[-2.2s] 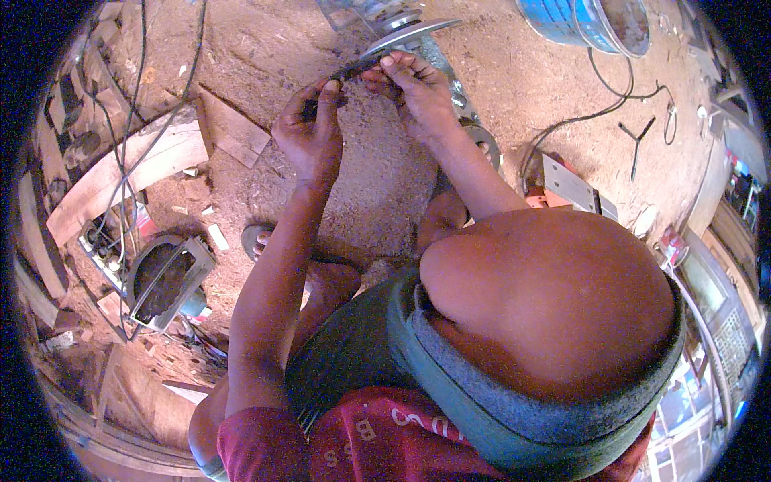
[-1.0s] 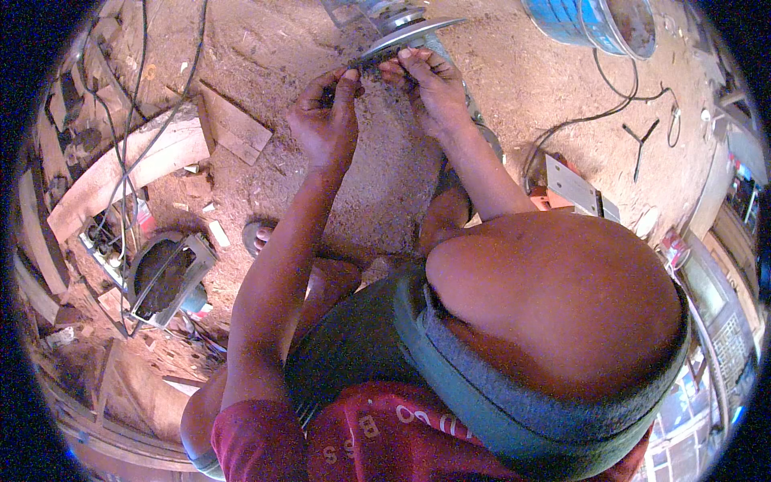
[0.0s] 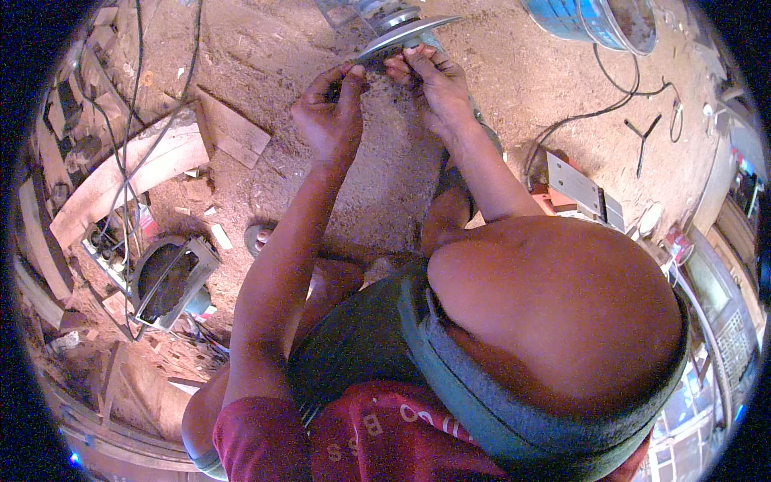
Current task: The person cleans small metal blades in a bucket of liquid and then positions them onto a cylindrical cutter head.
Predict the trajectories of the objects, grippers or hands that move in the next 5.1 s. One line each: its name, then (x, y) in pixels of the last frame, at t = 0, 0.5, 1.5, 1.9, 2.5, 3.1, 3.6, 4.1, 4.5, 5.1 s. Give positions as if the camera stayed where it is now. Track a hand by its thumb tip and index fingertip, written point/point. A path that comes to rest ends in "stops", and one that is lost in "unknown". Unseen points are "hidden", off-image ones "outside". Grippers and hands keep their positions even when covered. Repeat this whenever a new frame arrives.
slotted metal planer blade: (384, 55) (389, 54) (372, 60) (365, 63) (356, 66) (343, 71) (351, 68) (366, 62) (375, 60) (386, 56)
left hand: (357, 70)/(356, 68) (363, 68)/(360, 66) (345, 76)/(345, 74) (340, 78)/(340, 76) (331, 84)/(331, 82) (317, 92)/(318, 89) (325, 89)/(324, 88) (343, 81)/(340, 77) (350, 75)/(348, 73) (361, 71)/(357, 67)
right hand: (413, 51)/(409, 52) (418, 50)/(415, 50) (402, 54)/(399, 54) (397, 56)/(393, 54) (388, 60)/(384, 58) (377, 64)/(374, 63) (382, 63)/(378, 61) (398, 56)/(394, 56) (407, 53)/(402, 55) (417, 50)/(411, 52)

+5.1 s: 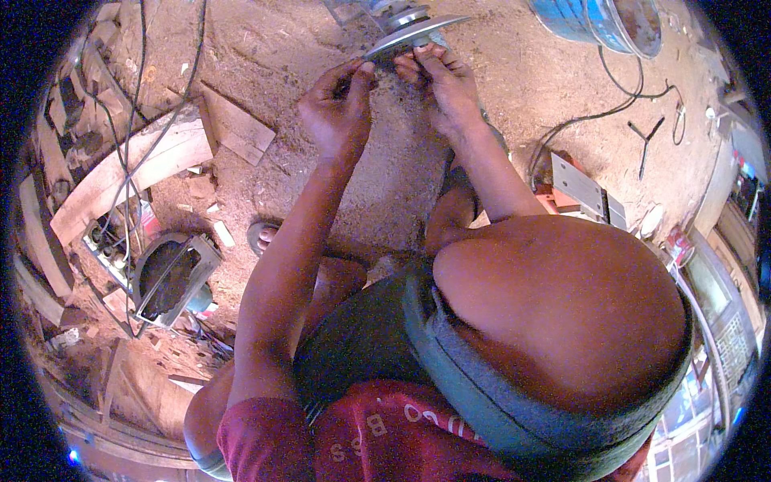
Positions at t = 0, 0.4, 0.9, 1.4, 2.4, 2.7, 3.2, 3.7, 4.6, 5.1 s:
slotted metal planer blade: (393, 54) (391, 84) (388, 100) hidden hidden hidden hidden hidden hidden hidden
left hand: (367, 69)/(363, 65) (362, 113)/(361, 106) (339, 187)/(338, 172) unknown
right hand: (424, 49)/(418, 51) (416, 85)/(411, 83) (408, 65)/(380, 8) unknown

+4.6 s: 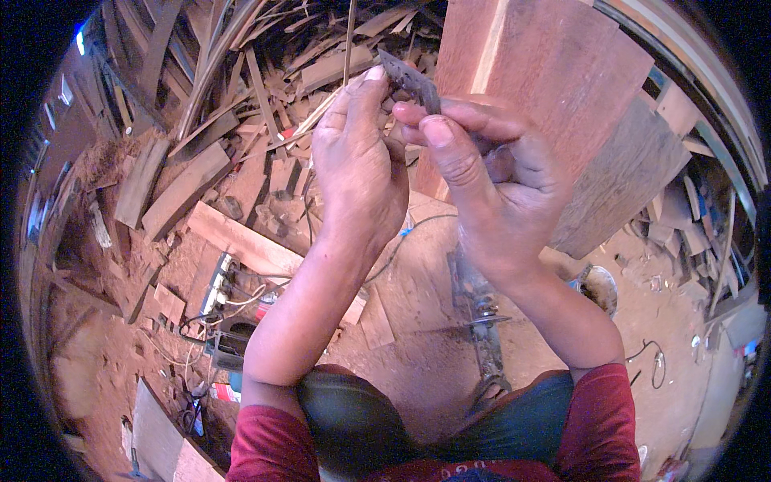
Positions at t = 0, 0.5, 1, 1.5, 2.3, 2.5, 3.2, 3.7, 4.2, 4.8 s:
slotted metal planer blade: (411, 82) (414, 83) (522, 119) (582, 292) (578, 295) (576, 296) (512, 313) (501, 314) (520, 288) (507, 215)
left hand: (373, 74)/(396, 77) (377, 76)/(398, 86) (494, 157)/(487, 148) (380, 223)/(376, 214) (352, 295)/(351, 281) (350, 297)/(351, 282) (344, 277)/(340, 260) (345, 243)/(344, 228) (414, 242)/(416, 227) (488, 243)/(484, 239)
right hand: (428, 134)/(439, 112) (441, 131)/(445, 105) (537, 137)/(550, 111) (586, 294)/(584, 287) (569, 302)/(568, 298) (579, 300)/(578, 293) (522, 318)/(524, 313) (509, 320)/(510, 314) (524, 294)/(526, 291) (492, 233)/(486, 210)

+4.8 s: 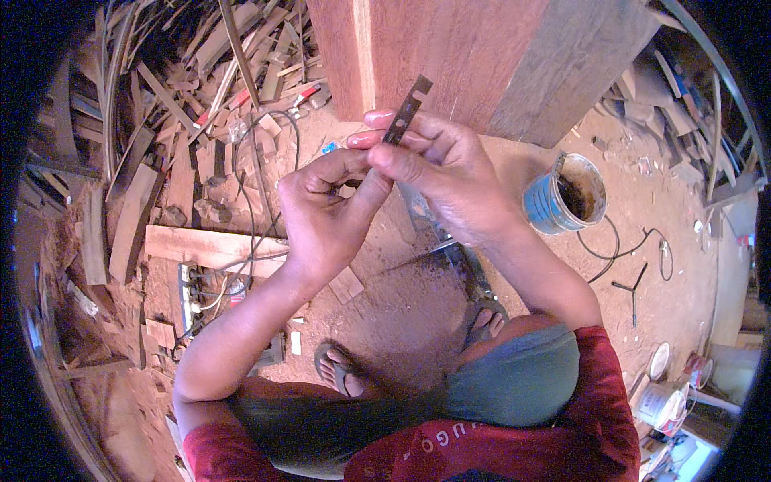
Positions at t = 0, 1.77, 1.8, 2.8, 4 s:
slotted metal planer blade: (401, 120) (400, 141) (400, 141) (401, 136) outside
left hand: (386, 167)/(382, 162) (388, 181)/(382, 171) (388, 181)/(382, 171) (387, 180)/(383, 168) outside
right hand: (379, 154)/(368, 124) (437, 93)/(368, 118) (439, 92)/(367, 116) (404, 118)/(367, 131) outside

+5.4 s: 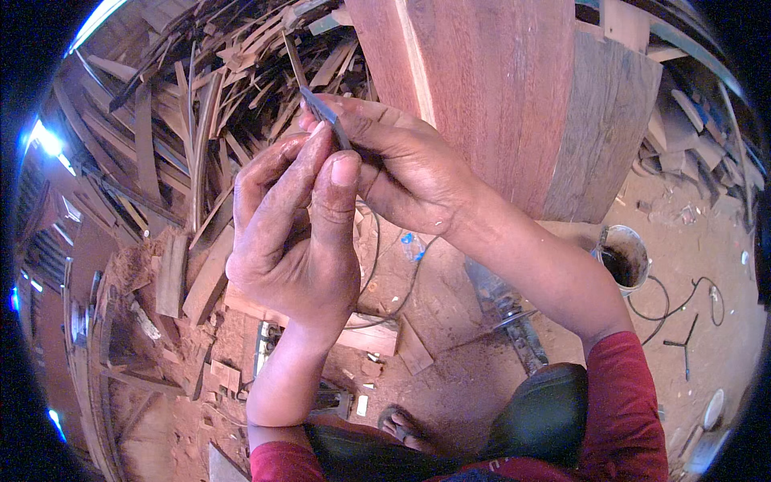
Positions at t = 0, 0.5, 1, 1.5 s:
slotted metal planer blade: (325, 117) (328, 128) (305, 144) (319, 136)
left hand: (347, 162)/(318, 129) (331, 161)/(305, 134) (281, 132)/(291, 112) (288, 128)/(299, 110)
right hand: (354, 109)/(310, 110) (350, 101)/(321, 98) (341, 191)/(336, 167) (352, 183)/(351, 152)

